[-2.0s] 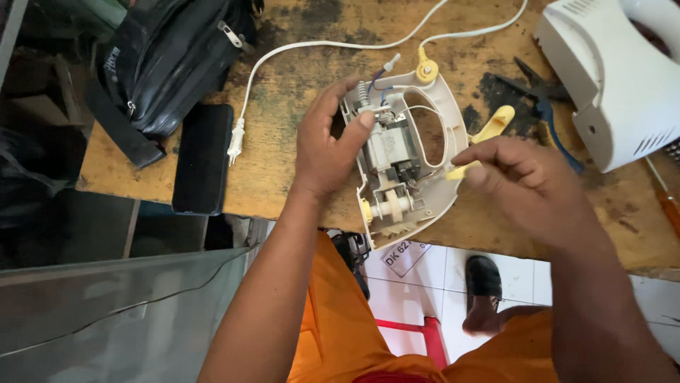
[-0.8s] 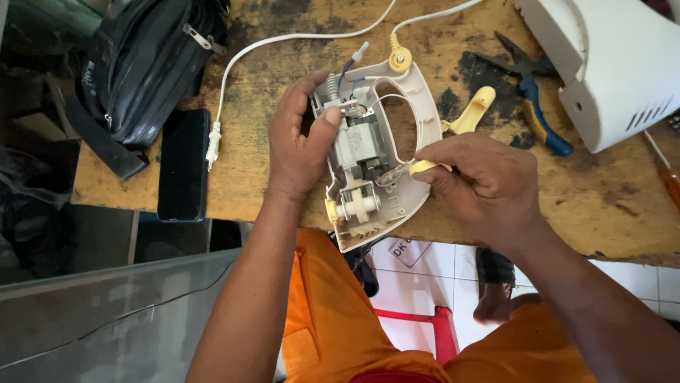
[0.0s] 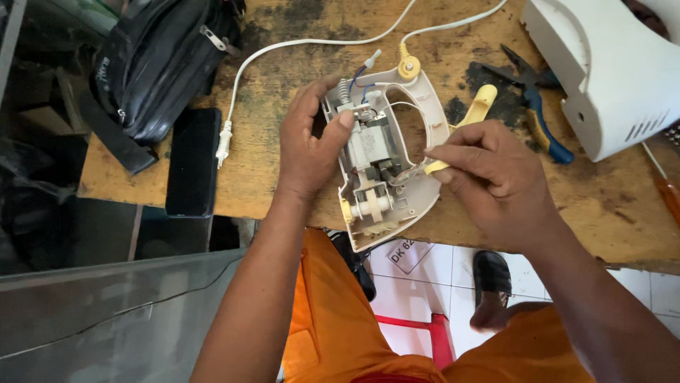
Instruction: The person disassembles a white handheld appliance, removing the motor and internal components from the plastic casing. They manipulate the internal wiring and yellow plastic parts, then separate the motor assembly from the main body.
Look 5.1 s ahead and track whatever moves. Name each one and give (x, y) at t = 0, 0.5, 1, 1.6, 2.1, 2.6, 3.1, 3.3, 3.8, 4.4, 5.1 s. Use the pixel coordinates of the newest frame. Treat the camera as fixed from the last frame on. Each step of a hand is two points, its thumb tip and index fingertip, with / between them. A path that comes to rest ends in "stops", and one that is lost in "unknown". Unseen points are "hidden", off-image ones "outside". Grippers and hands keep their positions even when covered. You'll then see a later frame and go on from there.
open white mixer casing half: (391, 162) (390, 161) (390, 160) (391, 161) (388, 161) (391, 161) (393, 152) (392, 154) (396, 157) (407, 149) (412, 147)
left hand: (347, 113)/(340, 79) (345, 114)/(339, 80) (345, 116)/(338, 80) (345, 114)/(337, 80) (343, 114)/(334, 76) (343, 120)/(326, 75) (380, 237)/(345, 133) (377, 235)/(342, 136) (364, 224)/(337, 131) (414, 185)/(413, 166) (414, 186)/(410, 170)
right hand: (443, 170)/(430, 152) (455, 152)/(450, 144) (455, 163)/(453, 150) (454, 165)/(443, 152) (447, 182)/(429, 174) (441, 188)/(448, 183) (434, 181)/(445, 183) (429, 184)/(435, 182) (444, 182)/(441, 173) (450, 172)/(446, 174) (446, 180)/(446, 180)

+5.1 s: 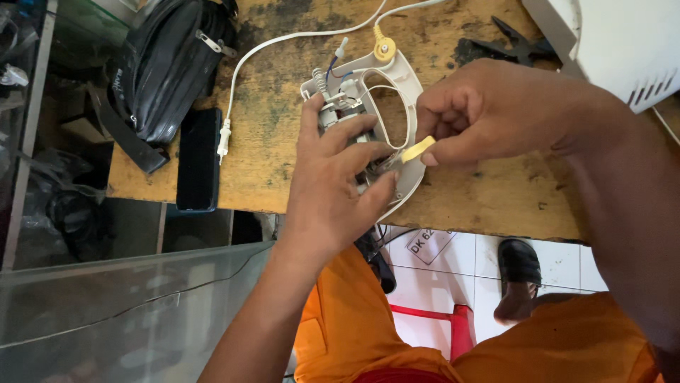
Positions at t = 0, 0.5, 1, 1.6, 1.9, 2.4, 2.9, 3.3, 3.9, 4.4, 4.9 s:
open white mixer casing half: (387, 133) (385, 129) (371, 142) (367, 143) (364, 142) (365, 143) (363, 141) (362, 142) (358, 140) (353, 141) (358, 144)
left hand: (392, 172)/(387, 156) (393, 193)/(385, 140) (372, 208)/(348, 128) (367, 211)/(334, 133) (364, 212)/(336, 134) (366, 211)/(338, 134) (365, 212)/(335, 134) stops
right hand: (425, 164)/(425, 164) (419, 161)/(428, 162) (432, 163)/(419, 158) (429, 166)/(426, 161) (424, 169)/(425, 166) (434, 182)/(431, 178) (416, 189)/(412, 165) (419, 204)/(403, 171) (431, 183)/(395, 144) (438, 160)/(397, 108) (440, 146)/(421, 132)

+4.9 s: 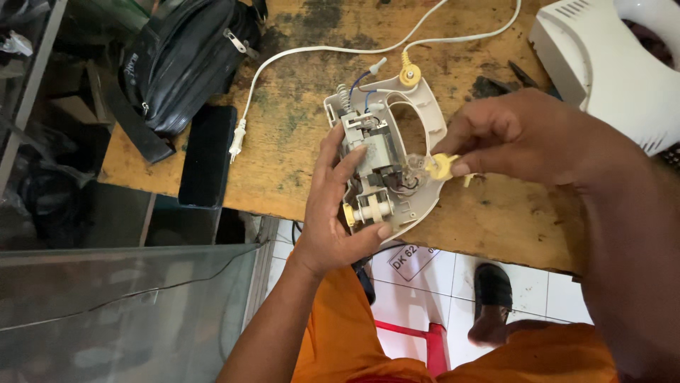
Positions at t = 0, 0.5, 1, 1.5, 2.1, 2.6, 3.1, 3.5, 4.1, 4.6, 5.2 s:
open white mixer casing half: (390, 162) (391, 161) (389, 160) (392, 163) (404, 172) (409, 175) (405, 171) (402, 167) (363, 175) stops
motor assembly with yellow switch: (374, 157) (373, 157) (372, 156) (372, 157) (381, 159) (381, 162) (371, 160) (367, 156) (372, 130) (420, 135) (420, 115)
metal coil spring: (343, 98) (343, 98) (343, 98) (343, 98) (343, 98) (343, 98) (343, 98) (343, 98) (343, 98) (343, 98) (247, 159)
left hand: (387, 225)/(365, 149) (386, 226)/(362, 148) (386, 224)/(362, 147) (375, 184)/(337, 123) (404, 146)/(335, 78) (400, 139)/(356, 98) (384, 137)/(336, 87) (380, 130)/(339, 95) (384, 85)/(330, 44) (462, 95)/(402, 62) (262, 154)/(241, 140)
right hand: (459, 172)/(441, 156) (458, 193)/(456, 192) (443, 213)/(454, 188) (444, 214)/(443, 188) (438, 217)/(440, 186) (437, 219)/(443, 190) (436, 215)/(446, 195) (433, 213)/(441, 189) (449, 189)/(422, 140) (452, 142)/(412, 69) (444, 139)/(430, 70)

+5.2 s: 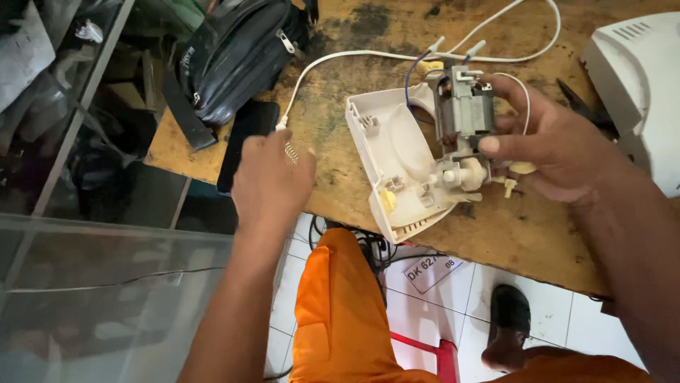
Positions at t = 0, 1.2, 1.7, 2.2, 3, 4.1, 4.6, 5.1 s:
open white mixer casing half: (402, 160) (397, 147) (377, 138) (372, 134) (380, 138) (386, 134) stops
motor assembly with yellow switch: (464, 123) (484, 120) (495, 128) (488, 133) (488, 129) (488, 120) stops
metal coil spring: (291, 152) (336, 92) (336, 92) (336, 92) (336, 92) (372, 127) (459, 200) hidden
left hand: (308, 149)/(287, 133) (367, 113)/(352, 93) (349, 106)/(341, 81) (343, 101)/(338, 75) (346, 98)/(343, 79) (369, 138)/(385, 105) (441, 218)/(439, 218) (470, 208)/(453, 207)
right hand: (488, 149)/(478, 81) (509, 138)/(495, 75) (517, 135)/(499, 85) (501, 134)/(490, 97) (527, 123)/(540, 95) (583, 154)/(581, 142) (543, 187)/(560, 205) (493, 201)/(512, 187)

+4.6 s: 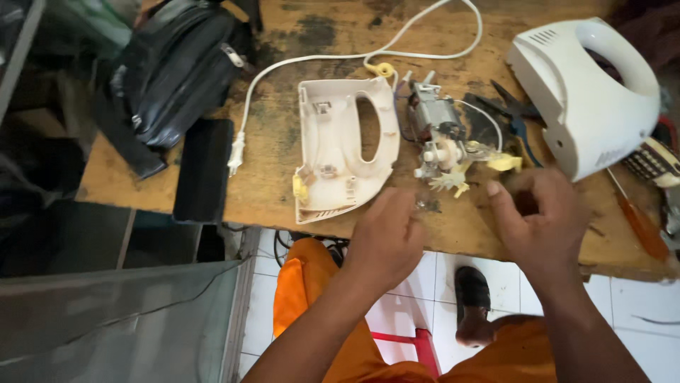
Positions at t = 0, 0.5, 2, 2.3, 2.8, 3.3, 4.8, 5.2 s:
yellow plastic ejector button: (461, 188) (461, 188) (467, 217) (459, 206) (459, 194) (441, 200) (402, 194) (402, 202)
metal coil spring: (423, 203) hidden (427, 220) (407, 215) (407, 209) (355, 245) (318, 227) (336, 239)
left hand: (410, 224)/(408, 224) (435, 210)/(418, 211) (451, 224)/(450, 210) (437, 211)/(433, 199) (437, 200)/(436, 199) (373, 235)/(369, 216) (338, 212)/(336, 199) (361, 227)/(351, 199)
right hand: (494, 182)/(510, 198) (452, 200)/(466, 185) (477, 227)/(486, 190) (458, 228)/(465, 194) (470, 214)/(471, 185) (458, 219)/(459, 200) (414, 209)/(422, 190) (413, 214)/(418, 191)

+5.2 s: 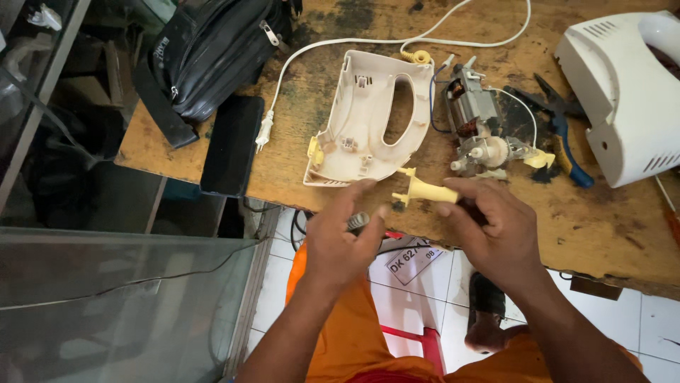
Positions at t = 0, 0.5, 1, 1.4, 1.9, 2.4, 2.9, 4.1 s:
open white mixer casing half: (374, 117) (371, 118) (344, 140) (345, 141) (347, 141) (347, 141) (347, 141) (357, 141)
yellow plastic ejector button: (426, 190) (430, 189) (431, 197) (432, 193) (433, 191) (436, 191) (427, 190) (434, 203)
metal coil spring: (356, 221) (337, 204) (281, 190) (275, 186) (370, 220) (381, 220) (338, 221) (264, 184)
left hand: (382, 211)/(375, 182) (366, 195)/(350, 176) (315, 182)/(300, 175) (300, 173)/(290, 160) (407, 220)/(391, 177) (412, 217)/(401, 188) (367, 210)/(363, 188) (275, 164)/(263, 197)
right hand: (437, 203)/(445, 180) (451, 202)/(451, 183) (448, 206)/(454, 184) (457, 197)/(461, 175) (453, 193)/(453, 182) (457, 199)/(461, 180) (448, 197)/(455, 179) (449, 222)/(453, 207)

